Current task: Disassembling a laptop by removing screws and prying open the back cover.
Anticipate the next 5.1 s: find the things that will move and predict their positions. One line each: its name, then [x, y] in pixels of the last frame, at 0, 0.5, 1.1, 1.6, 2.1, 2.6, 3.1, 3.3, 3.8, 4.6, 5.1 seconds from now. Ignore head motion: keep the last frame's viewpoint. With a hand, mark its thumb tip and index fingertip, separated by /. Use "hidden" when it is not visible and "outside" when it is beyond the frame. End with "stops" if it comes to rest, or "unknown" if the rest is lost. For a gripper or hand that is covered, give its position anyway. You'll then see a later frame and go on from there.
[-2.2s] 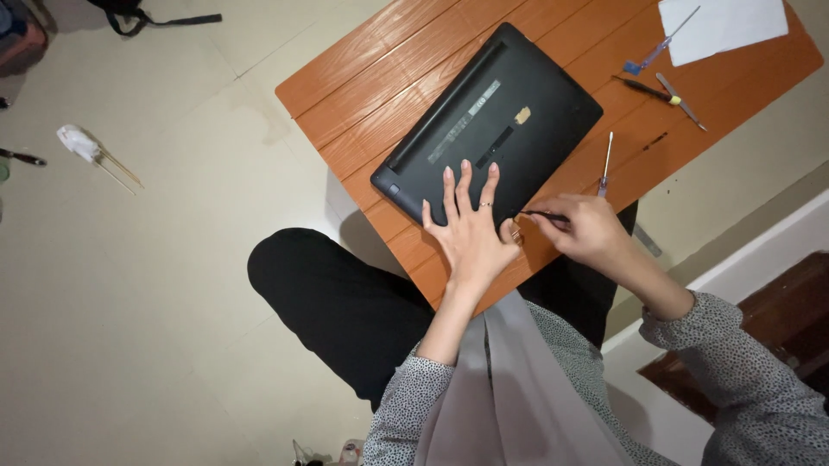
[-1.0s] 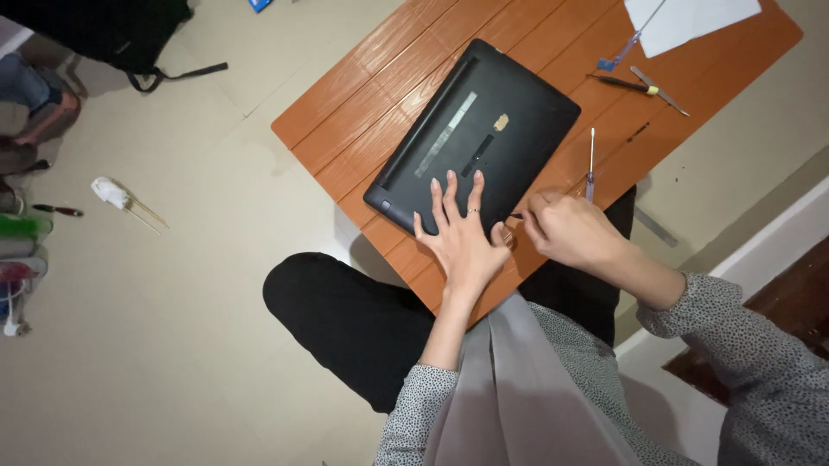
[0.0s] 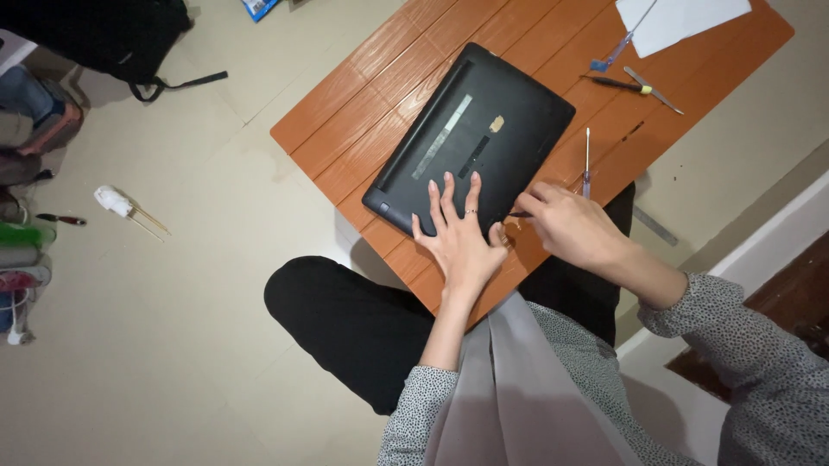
black laptop: [469, 149] [469, 149] [469, 148] [469, 148] [469, 149] [472, 151] [475, 160] stops
black precision screwdriver: [522, 215] [522, 215] [513, 209] [505, 210] [642, 135] [650, 142] [613, 180] [581, 199] [563, 194] [557, 184] [557, 184]
flathead screwdriver with clear purple handle: [587, 166] [587, 166] [587, 166] [587, 166] [587, 166] [587, 166] [587, 166] [587, 166] [587, 166] [593, 151] [577, 181]
right hand: [531, 218]/[526, 209] [533, 220]/[525, 209] [514, 221]/[516, 213] [504, 225]/[509, 214] [629, 143]/[631, 139] [641, 148]/[641, 149] [602, 178]/[603, 173] [577, 195]/[572, 192] [564, 208]/[565, 180] [582, 162]/[604, 149] [583, 192]/[580, 184]

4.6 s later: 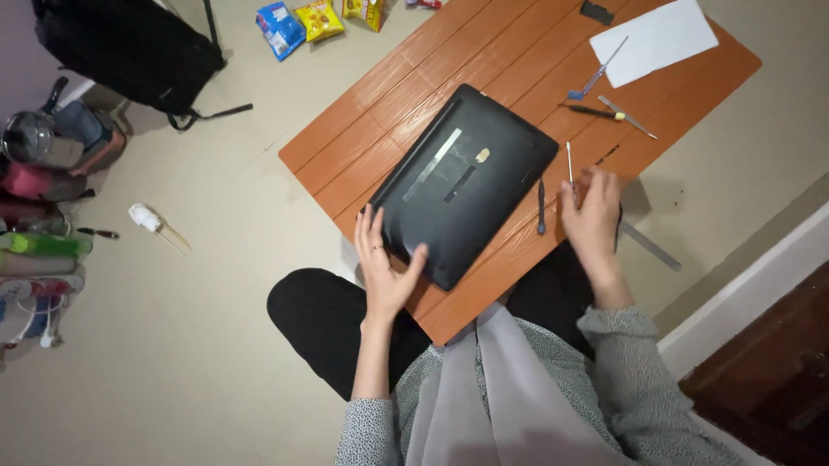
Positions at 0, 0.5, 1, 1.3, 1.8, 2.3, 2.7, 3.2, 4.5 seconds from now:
black laptop: [460, 184] [457, 183] [456, 183] [455, 184] [457, 184] [451, 183] [451, 183] [452, 181] [443, 179]
flathead screwdriver with clear purple handle: [571, 175] [556, 203] [503, 273] [497, 274] [492, 272] [482, 266] [482, 266] [476, 277] [468, 273]
left hand: [424, 249]/[382, 209] [464, 291]/[412, 225] [466, 280]/[411, 226] [468, 281]/[411, 225] [469, 280]/[412, 227] [464, 280]/[407, 225] [464, 280]/[416, 222] [462, 278]/[430, 230] [462, 297]/[411, 219]
right hand: [562, 185]/[582, 173] [563, 214]/[561, 206] [501, 274]/[498, 275] [490, 272]/[487, 273] [482, 265]/[479, 270] [481, 266]/[476, 270] [485, 266]/[484, 272] [475, 279]/[473, 281] [470, 276]/[467, 277]

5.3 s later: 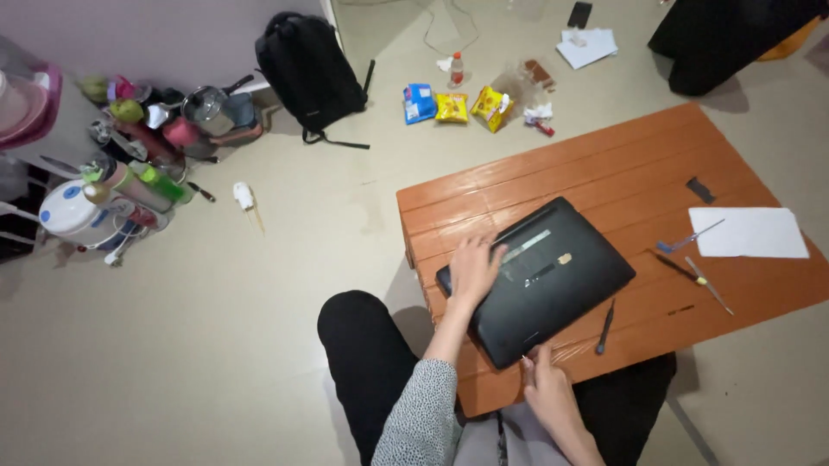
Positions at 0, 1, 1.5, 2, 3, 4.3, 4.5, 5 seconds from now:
black laptop: [535, 278] [521, 273] [520, 300] stops
flathead screwdriver with clear purple handle: [530, 365] [565, 356] [572, 391] [569, 392] [565, 399] [562, 403] [569, 405] [565, 388]
left hand: [503, 247]/[494, 233] [489, 295]/[468, 285] [535, 415]/[485, 326] [525, 393]/[491, 337] [520, 398]/[488, 337] stops
right hand: [528, 364]/[535, 351] [562, 352]/[561, 349] [568, 394]/[562, 373] [563, 392]/[562, 385] [550, 392]/[562, 375] [553, 400]/[555, 386] [554, 397]/[552, 381] [558, 390]/[561, 384]

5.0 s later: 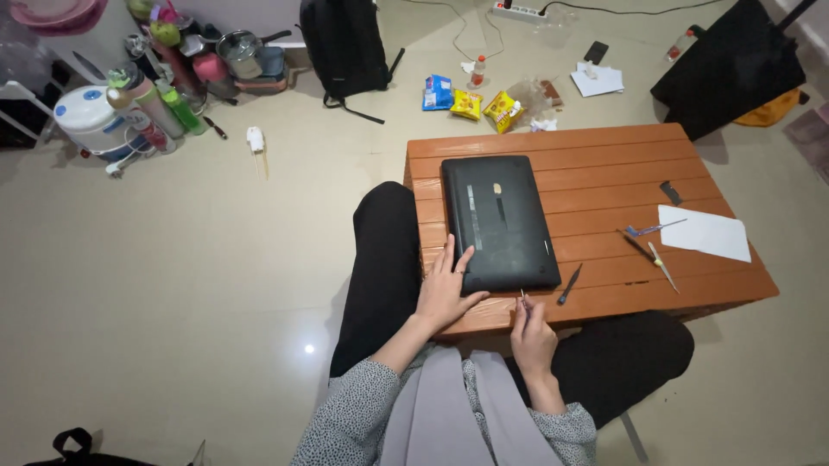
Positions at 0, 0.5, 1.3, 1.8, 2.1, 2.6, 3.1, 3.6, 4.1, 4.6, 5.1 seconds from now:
flathead screwdriver with clear purple handle: [526, 307] [525, 313] [522, 313] [521, 315] [524, 313] [522, 313] [518, 310] [515, 309] [511, 309] [513, 301] [505, 310]
left hand: [487, 297]/[471, 248] [487, 297]/[452, 244] [461, 302]/[424, 269] [462, 305]/[419, 274] [467, 302]/[427, 256] [470, 301]/[425, 253] [484, 303]/[451, 247] [490, 302]/[463, 242] stops
right hand: [520, 308]/[524, 304] [518, 307]/[525, 300] [515, 308]/[522, 300] [515, 308]/[522, 300] [516, 306]/[522, 298] [515, 305]/[518, 298] [512, 309]/[514, 309] [508, 311]/[513, 309] [506, 303]/[504, 307] [512, 298]/[505, 306] [501, 304]/[496, 312]

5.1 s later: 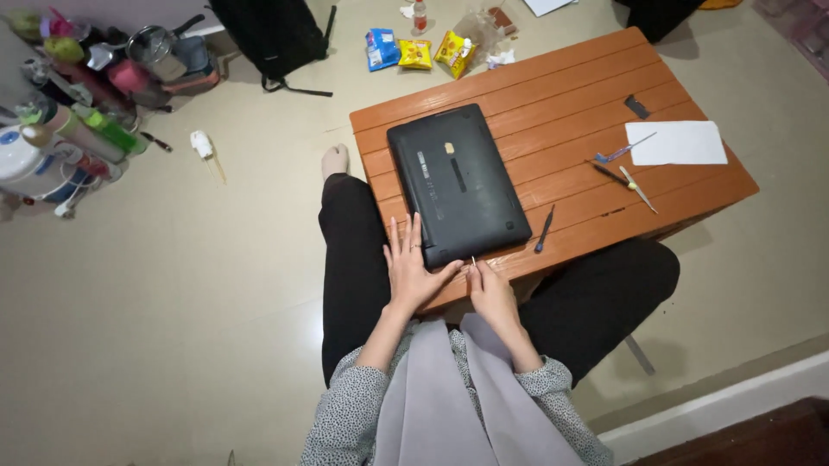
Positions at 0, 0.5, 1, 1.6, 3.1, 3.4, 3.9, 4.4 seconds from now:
flathead screwdriver with clear purple handle: [477, 272] [477, 276] [469, 287] [460, 289] [463, 276] [465, 272] [464, 278] [458, 277]
left hand: [461, 267]/[417, 213] [449, 268]/[414, 218] [449, 267]/[413, 218] [447, 266]/[412, 219] [442, 258]/[413, 220] [442, 258]/[414, 220] [442, 260]/[415, 222] [409, 174]/[398, 165]
right hand: [471, 267]/[469, 275] [475, 281]/[473, 286] [471, 299]/[469, 299] [462, 301]/[456, 306] [462, 275]/[460, 296] [464, 271]/[467, 294] [463, 283]/[463, 301] [457, 279]/[454, 296]

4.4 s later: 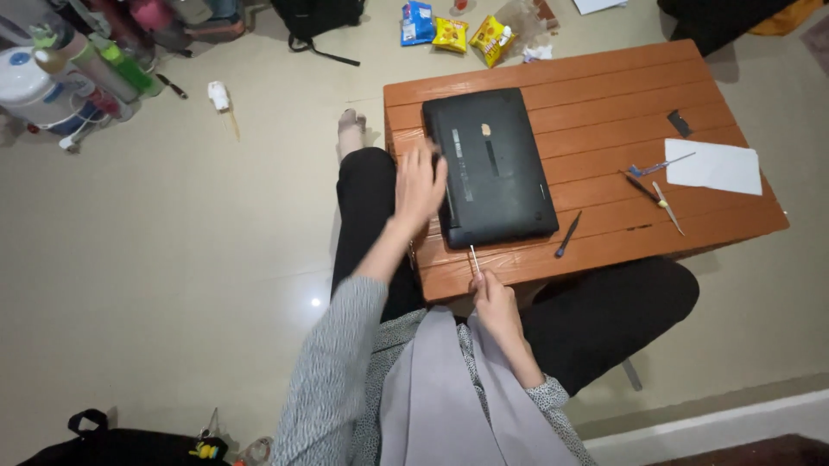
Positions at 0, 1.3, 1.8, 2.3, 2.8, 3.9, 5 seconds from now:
black laptop: [490, 166] [486, 156] [488, 153] [486, 151] [488, 153] [483, 164] [515, 124]
flathead screwdriver with clear purple handle: [478, 272] [470, 256] [481, 259] [481, 258] [484, 251] [537, 225] [661, 200]
left hand: [443, 161]/[432, 149] [453, 88]/[450, 84] [450, 87]/[447, 84] [449, 86]/[447, 83] [453, 89]/[446, 85] [491, 100]/[486, 95] [459, 116]/[462, 103]
right hand: [478, 274]/[471, 290] [471, 262]/[461, 274] [484, 267]/[475, 278] [484, 265]/[475, 277] [489, 254]/[481, 273] [512, 237]/[522, 245] [601, 217]/[632, 226]

